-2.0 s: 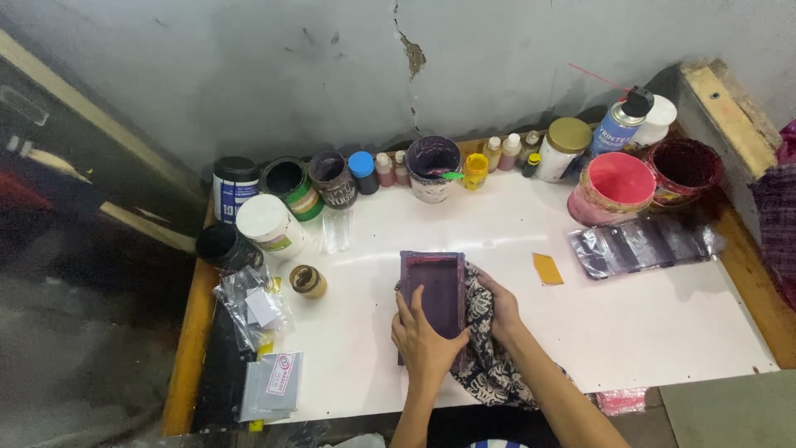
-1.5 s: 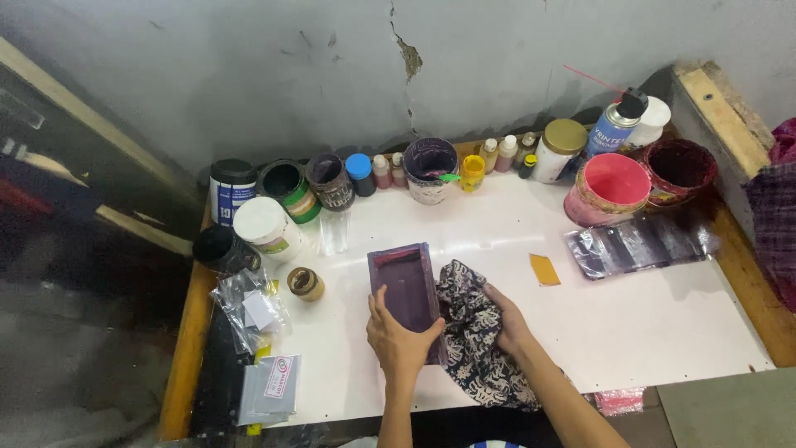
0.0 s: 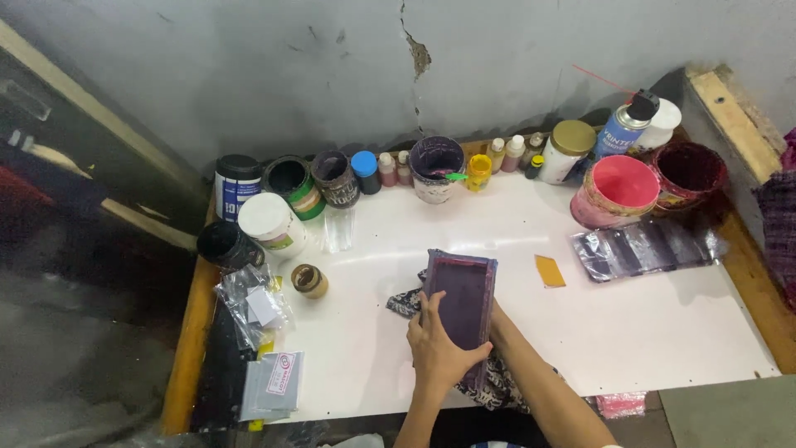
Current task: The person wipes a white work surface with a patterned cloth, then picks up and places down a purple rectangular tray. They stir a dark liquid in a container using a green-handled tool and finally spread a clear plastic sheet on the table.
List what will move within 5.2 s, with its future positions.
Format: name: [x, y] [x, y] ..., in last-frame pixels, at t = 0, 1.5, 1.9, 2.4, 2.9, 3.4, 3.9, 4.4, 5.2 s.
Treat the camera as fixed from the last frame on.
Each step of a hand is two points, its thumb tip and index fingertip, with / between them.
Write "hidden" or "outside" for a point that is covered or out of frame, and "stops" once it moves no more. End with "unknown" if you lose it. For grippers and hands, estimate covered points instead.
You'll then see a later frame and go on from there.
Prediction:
purple rectangular tray (screen frame): [456, 311] [426, 296] [427, 296] [425, 292] [375, 287] [318, 285] [319, 286] [313, 290] [313, 290]
black and white patterned cloth: [488, 377] [474, 385] [475, 385] [475, 383] [468, 349] [466, 347] [461, 336] [470, 322] [447, 295]
left hand: [487, 344]/[444, 294] [461, 318]/[400, 291] [464, 319]/[407, 295] [461, 314]/[408, 293] [413, 304]/[352, 285] [356, 293]/[297, 277] [363, 295]/[293, 283] [422, 295]/[406, 272] [411, 291]/[402, 277]
right hand: [466, 270]/[458, 258] [456, 325]/[445, 331] [454, 321]/[441, 325] [455, 323]/[450, 332] [487, 305]/[477, 292] [412, 349]/[409, 317] [410, 307]/[408, 285] [432, 265]/[440, 242] [403, 266]/[395, 245]

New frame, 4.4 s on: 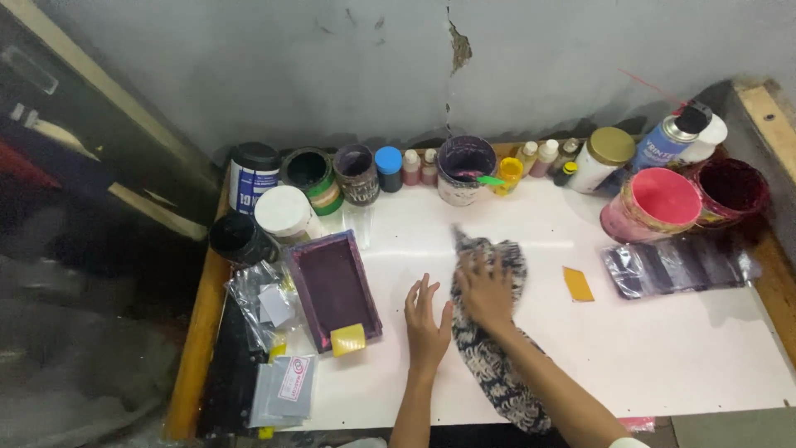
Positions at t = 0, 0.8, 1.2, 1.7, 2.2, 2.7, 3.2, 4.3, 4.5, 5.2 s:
black and white patterned cloth: [493, 333] [469, 304] [516, 278] [518, 361] [610, 371] stops
white tub of dark ink: [466, 168] [466, 168] [466, 168] [466, 168] [466, 168] [466, 168] [466, 168] [495, 286] [528, 310] [513, 320]
green-handled spatula: [484, 179] [484, 179] [484, 179] [484, 179] [484, 179] [484, 179] [484, 179] [484, 179] [527, 344] [534, 370]
left hand: [448, 303]/[432, 278] [435, 299]/[425, 282] [436, 297]/[414, 275] [438, 304]/[428, 287] [444, 312]/[435, 302] [456, 306]/[455, 305] [478, 215]/[436, 203] [505, 309]/[457, 271] [518, 324]/[488, 286] [514, 329]/[474, 291]
right hand: [457, 272]/[465, 247] [425, 270]/[417, 248] [501, 218]/[520, 203] [468, 350]/[453, 328] [573, 387]/[543, 364] [508, 307]/[508, 287] [490, 272]/[499, 249] [530, 335]/[541, 300] [522, 375]/[532, 337] [533, 396]/[531, 368]

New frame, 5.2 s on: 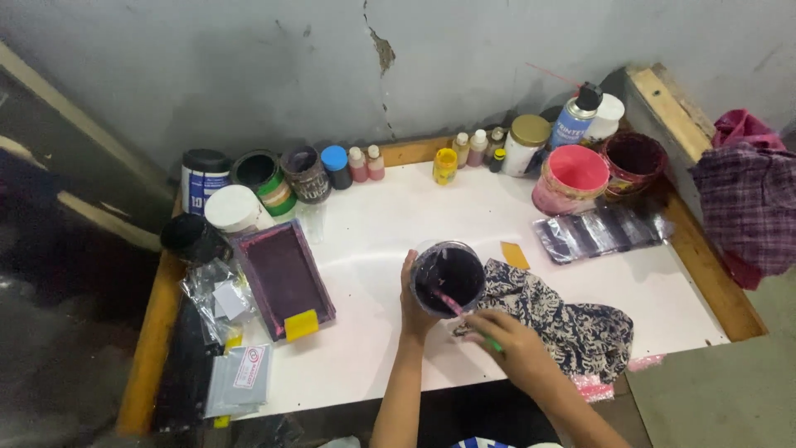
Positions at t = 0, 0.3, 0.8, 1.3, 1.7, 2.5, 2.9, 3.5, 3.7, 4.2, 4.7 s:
white tub of dark ink: [448, 279] [450, 282] [462, 287] [473, 289] [466, 286] [456, 273] [456, 280] stops
green-handled spatula: [471, 322] [470, 309] [499, 314] [491, 333] [489, 325] [470, 322] [466, 335] [490, 308] [477, 322] [468, 316] [477, 305]
left hand: [455, 292]/[415, 260] [458, 297]/[415, 264] [460, 301]/[432, 268] [460, 294]/[446, 272] [457, 292]/[437, 271] [451, 280]/[427, 260] [458, 300]/[432, 263] [461, 300]/[435, 266] [459, 296]/[433, 265] stops
right hand: [469, 343]/[464, 316] [473, 329]/[461, 305] [503, 339]/[489, 317] [490, 345]/[486, 328] [484, 336]/[480, 322] [468, 336]/[463, 320] [463, 355]/[456, 336] [492, 326]/[482, 308] [481, 343]/[473, 325] [469, 338]/[461, 320] [479, 333]/[470, 312]

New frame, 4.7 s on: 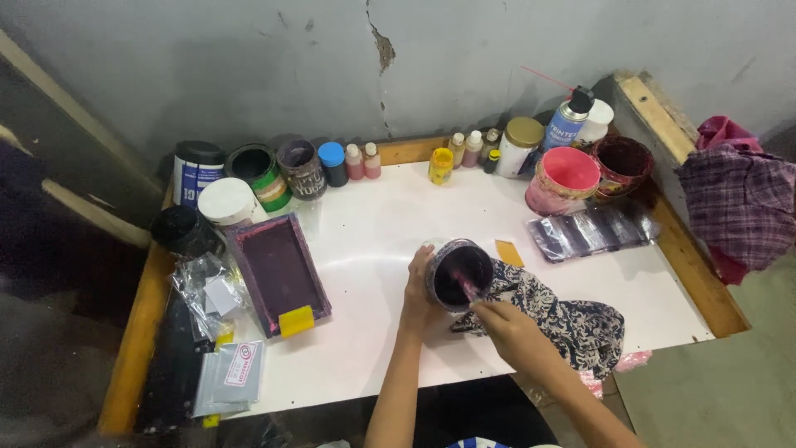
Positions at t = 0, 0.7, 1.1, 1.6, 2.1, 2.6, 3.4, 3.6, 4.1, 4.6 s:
white tub of dark ink: [458, 274] [463, 274] [464, 276] [475, 288] [471, 285] [457, 272] [474, 282] [462, 274] stops
green-handled spatula: [478, 299] [493, 296] [508, 296] [514, 273] [467, 296] [513, 288] [483, 309] [492, 306] [505, 294] [503, 288]
left hand: [465, 295]/[430, 255] [453, 282]/[439, 258] [468, 302]/[435, 259] [480, 310]/[449, 261] [481, 309]/[449, 264] [467, 296]/[425, 257] [477, 304]/[446, 263] [473, 296]/[434, 258] [466, 293]/[439, 260] [454, 285]/[437, 260]
right hand: [480, 326]/[472, 305] [491, 310]/[486, 288] [510, 301]/[502, 293] [512, 266]/[509, 269] [464, 304]/[452, 299] [515, 289]/[509, 280] [481, 323]/[467, 308] [505, 328]/[487, 309] [511, 309]/[506, 294] [507, 306]/[503, 286]

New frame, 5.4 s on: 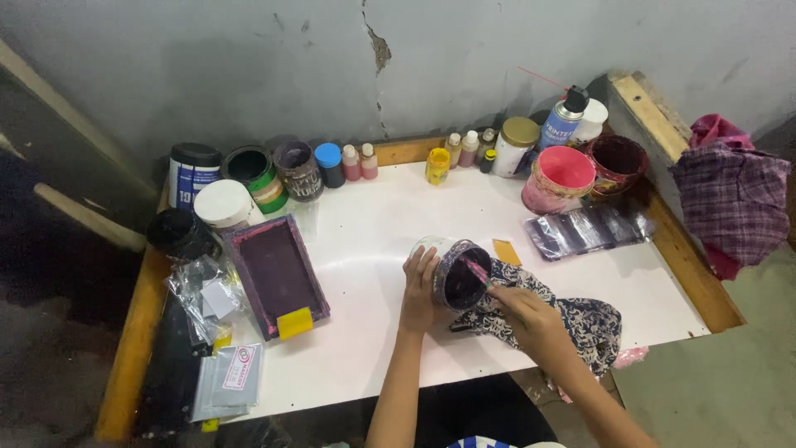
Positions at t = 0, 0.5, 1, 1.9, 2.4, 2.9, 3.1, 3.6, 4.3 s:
green-handled spatula: [493, 287] [492, 286] [514, 287] [493, 317] [490, 317] [507, 289] [506, 286] [509, 297] [506, 297]
left hand: [436, 276]/[437, 259] [443, 283]/[444, 256] [454, 286]/[449, 259] [447, 283]/[423, 256] [449, 281]/[426, 255] [456, 285]/[436, 261] stops
right hand: [502, 310]/[491, 290] [520, 310]/[491, 300] [522, 297]/[515, 285] [502, 332]/[494, 313] [507, 339]/[499, 319] [517, 312]/[510, 290] [515, 300]/[506, 289] [514, 301]/[508, 295] [511, 317]/[508, 295]

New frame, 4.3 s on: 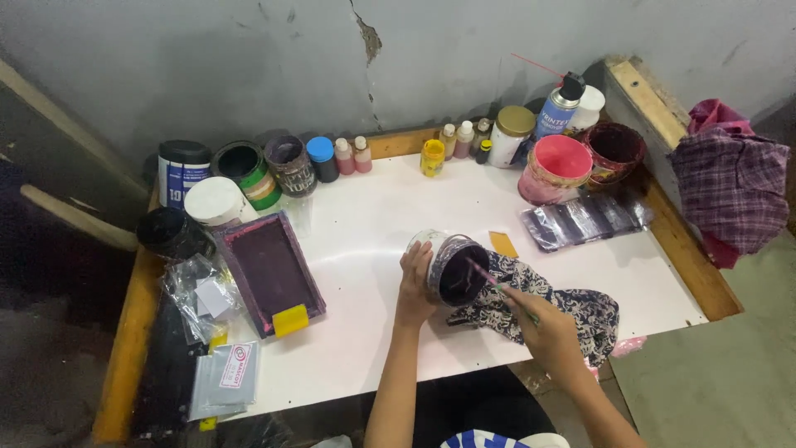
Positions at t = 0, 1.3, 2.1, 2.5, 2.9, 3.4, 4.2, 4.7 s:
green-handled spatula: [502, 290] [482, 301] [473, 286] [464, 300] [476, 282] [470, 287] [475, 293] [472, 300]
right hand: [508, 309]/[504, 288] [483, 315]/[477, 294] [466, 292]/[459, 282] [476, 319]/[459, 310] [484, 302]/[474, 292] [477, 312]/[468, 298] [487, 317]/[475, 302] [503, 328]/[471, 315]

